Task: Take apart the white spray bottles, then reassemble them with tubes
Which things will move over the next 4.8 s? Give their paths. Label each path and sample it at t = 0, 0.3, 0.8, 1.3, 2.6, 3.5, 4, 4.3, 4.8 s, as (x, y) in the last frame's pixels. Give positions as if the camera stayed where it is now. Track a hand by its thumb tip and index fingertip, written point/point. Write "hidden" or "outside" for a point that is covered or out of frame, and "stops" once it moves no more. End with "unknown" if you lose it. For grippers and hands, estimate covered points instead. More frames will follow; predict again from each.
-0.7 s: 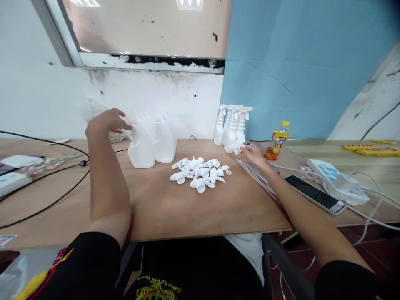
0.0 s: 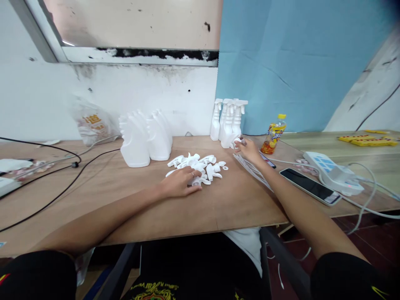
white trigger spray head: (238, 142) (234, 145) (234, 146) (233, 146) (232, 147) (211, 151) (189, 163) stops
small screwdriver: (242, 142) (240, 145) (240, 145) (239, 145) (238, 146) (226, 147) (217, 164) (225, 158) (217, 171)
left hand: (200, 188)/(199, 178) (201, 187)/(199, 181) (201, 188)/(198, 180) (201, 188)/(198, 181) (193, 171)/(188, 175) (188, 158)/(190, 162) (189, 163)/(193, 165) (188, 164)/(190, 167) (188, 163)/(189, 171)
right hand: (235, 142)/(236, 145) (234, 144)/(235, 147) (233, 144)/(235, 148) (232, 145)/(235, 149) (231, 145)/(234, 151) (217, 140)/(219, 155) (215, 143)/(210, 164) (213, 155)/(210, 162) (205, 167)/(206, 172)

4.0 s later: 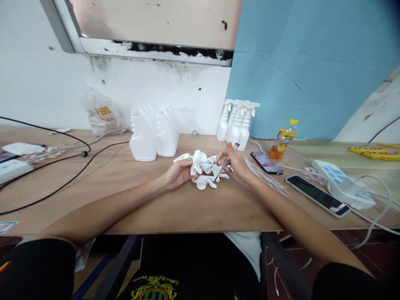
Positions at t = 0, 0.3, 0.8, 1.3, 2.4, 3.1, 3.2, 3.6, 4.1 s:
white trigger spray head: (198, 161) (195, 161) (196, 162) (198, 167) (195, 163) (190, 168) (190, 168) (188, 184) (188, 184)
small screwdriver: (226, 164) (235, 158) (225, 171) (228, 172) (217, 176) (247, 154) (247, 154) (256, 143) (255, 116)
left hand: (197, 161)/(201, 163) (196, 161)/(197, 165) (196, 160)/(196, 169) (198, 162)/(194, 175) (195, 159)/(189, 175) (191, 170)/(191, 164) (192, 171)/(193, 164) (195, 165)/(200, 156) (186, 155)/(189, 153)
right hand: (226, 143)/(218, 163) (223, 155)/(218, 161) (214, 166)/(214, 171) (216, 171)/(215, 177) (208, 173)/(198, 161) (238, 153)/(232, 158) (238, 152)/(232, 157) (244, 141)/(238, 141) (251, 107)/(246, 108)

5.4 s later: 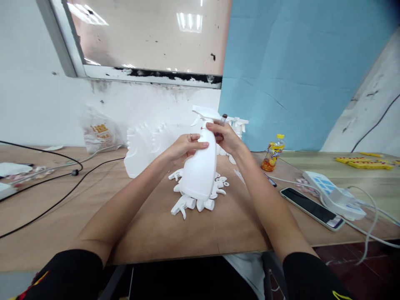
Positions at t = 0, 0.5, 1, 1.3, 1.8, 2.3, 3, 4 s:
white plastic bottle: (200, 168) (193, 163) (190, 162) (174, 161) (162, 156) stops
white trigger spray head: (207, 114) (204, 111) (203, 116) (226, 103) (255, 95) (248, 99) (246, 101) (242, 157)
small screwdriver: (223, 121) (219, 120) (213, 125) (219, 126) (242, 116) (237, 119) (237, 120) hidden
thin translucent dip tube: hidden hidden hidden (203, 124) (213, 126) (204, 134) (205, 138) (259, 185)
left hand: (209, 145)/(210, 142) (206, 143)/(199, 133) (203, 145)/(197, 134) (188, 147)/(190, 134) (164, 145)/(161, 132) (163, 147)/(158, 137) (161, 146)/(155, 140) (211, 186)/(209, 187)
right hand: (206, 124)/(209, 129) (207, 122)/(210, 126) (202, 126)/(205, 128) (216, 108)/(211, 108) (247, 94)/(239, 89) (236, 99)/(228, 98) (232, 101)/(226, 100) (237, 155)/(245, 157)

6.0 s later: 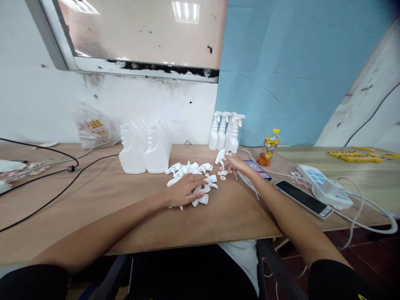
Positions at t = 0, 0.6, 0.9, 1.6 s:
white trigger spray head: (223, 157) (187, 160) (185, 161) (189, 163)
small screwdriver: hidden (213, 164) (217, 159) (221, 161)
left hand: (205, 193)/(210, 185) (186, 160)/(191, 165) (184, 157)/(189, 163) (191, 161)/(189, 168)
right hand: (222, 154)/(223, 157) (216, 142)/(205, 158) (209, 158)/(206, 160) (210, 157)/(211, 164)

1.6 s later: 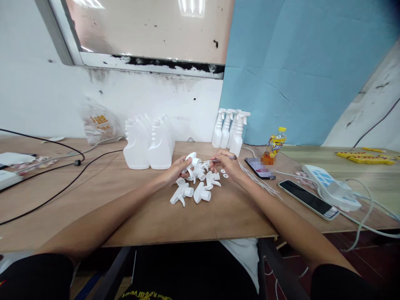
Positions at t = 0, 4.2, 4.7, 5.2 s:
white plastic bottle: (235, 143) (237, 144) (230, 134) (208, 139)
white trigger spray head: (242, 117) (239, 115) (246, 102) (211, 83)
small screwdriver: (224, 158) hidden hidden (224, 107)
right hand: (214, 154)/(214, 161) (230, 131)/(241, 123) (231, 124)/(242, 120) (204, 114)/(218, 113)

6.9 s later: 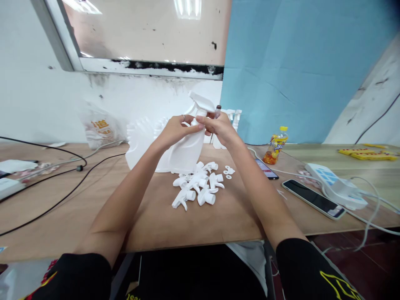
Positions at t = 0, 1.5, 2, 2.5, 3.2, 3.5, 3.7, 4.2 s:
white plastic bottle: (187, 151) (135, 159) stops
white trigger spray head: (202, 104) (242, 148) (241, 149) (244, 142) (210, 155) (203, 155) (205, 155) (207, 157)
small screwdriver: (217, 112) hidden hidden hidden (232, 159) (232, 157) (230, 162) (227, 171)
left hand: (203, 128)/(199, 125) (132, 139)/(125, 132) (127, 142)/(125, 131) (159, 110)/(155, 100) (215, 162)/(212, 160) (216, 162)/(205, 159) (216, 162)/(206, 159) (210, 166)/(206, 159)
right hand: (195, 117)/(199, 119) (244, 145)/(253, 151) (241, 149)/(244, 153) (244, 140)/(244, 148) (237, 140)/(225, 159) (224, 155)/(220, 156) (220, 159)/(219, 163) (218, 171)/(218, 173)

